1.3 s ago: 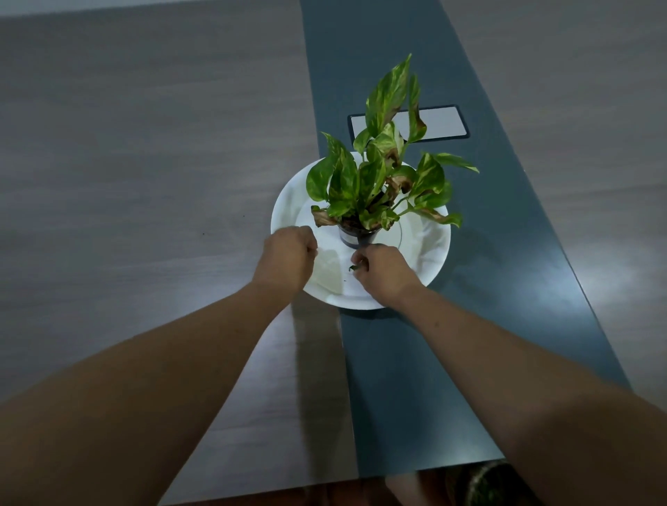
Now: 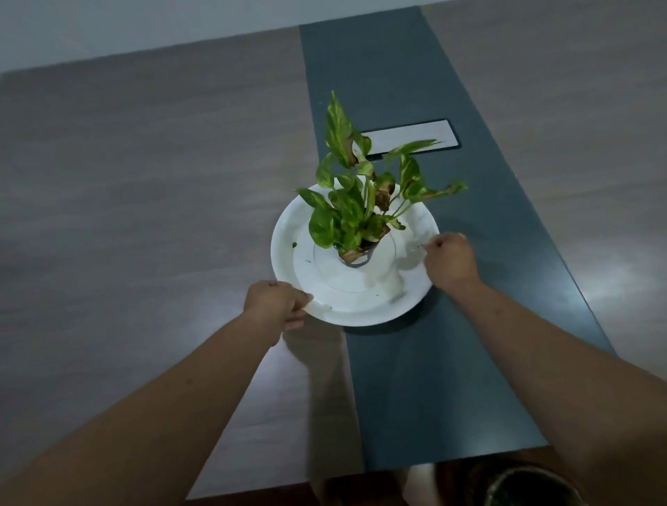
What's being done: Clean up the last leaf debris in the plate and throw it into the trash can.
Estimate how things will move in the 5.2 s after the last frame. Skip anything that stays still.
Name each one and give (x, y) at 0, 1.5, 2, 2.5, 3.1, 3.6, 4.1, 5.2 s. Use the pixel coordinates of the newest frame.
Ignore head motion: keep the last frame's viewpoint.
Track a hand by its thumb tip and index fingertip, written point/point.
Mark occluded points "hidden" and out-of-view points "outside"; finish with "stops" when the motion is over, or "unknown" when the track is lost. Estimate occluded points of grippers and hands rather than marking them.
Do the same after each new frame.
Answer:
white round plate: (355, 251) (366, 243) (370, 248) stops
left hand: (310, 299)/(295, 292) (288, 238)/(285, 232) (319, 283)/(315, 277) (312, 238)/(312, 239) (310, 238)/(314, 242) (321, 244)/(325, 248) (491, 329)/(494, 333) outside
right hand: (438, 252)/(429, 252) (435, 272)/(427, 270) (444, 235)/(443, 228) (364, 295)/(360, 299) (349, 295)/(343, 299) (387, 277)/(380, 283) (606, 387)/(604, 397) outside

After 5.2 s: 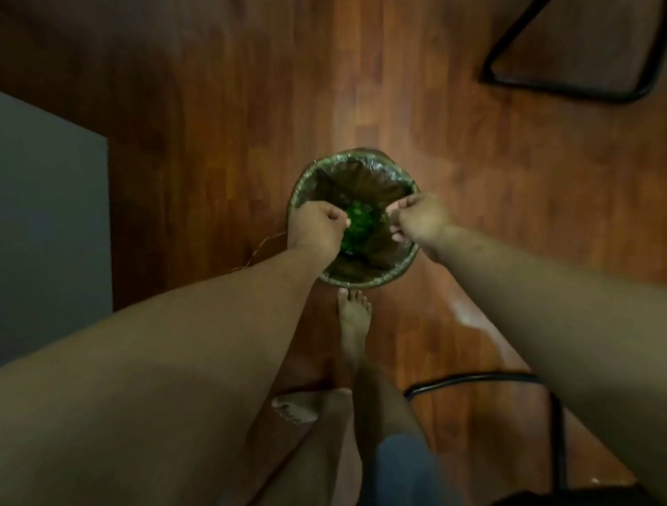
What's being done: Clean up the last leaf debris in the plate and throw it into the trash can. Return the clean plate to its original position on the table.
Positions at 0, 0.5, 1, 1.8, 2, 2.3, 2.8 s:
left hand: (347, 217)/(350, 222) (338, 211)/(337, 222) (330, 225)/(328, 234) unknown

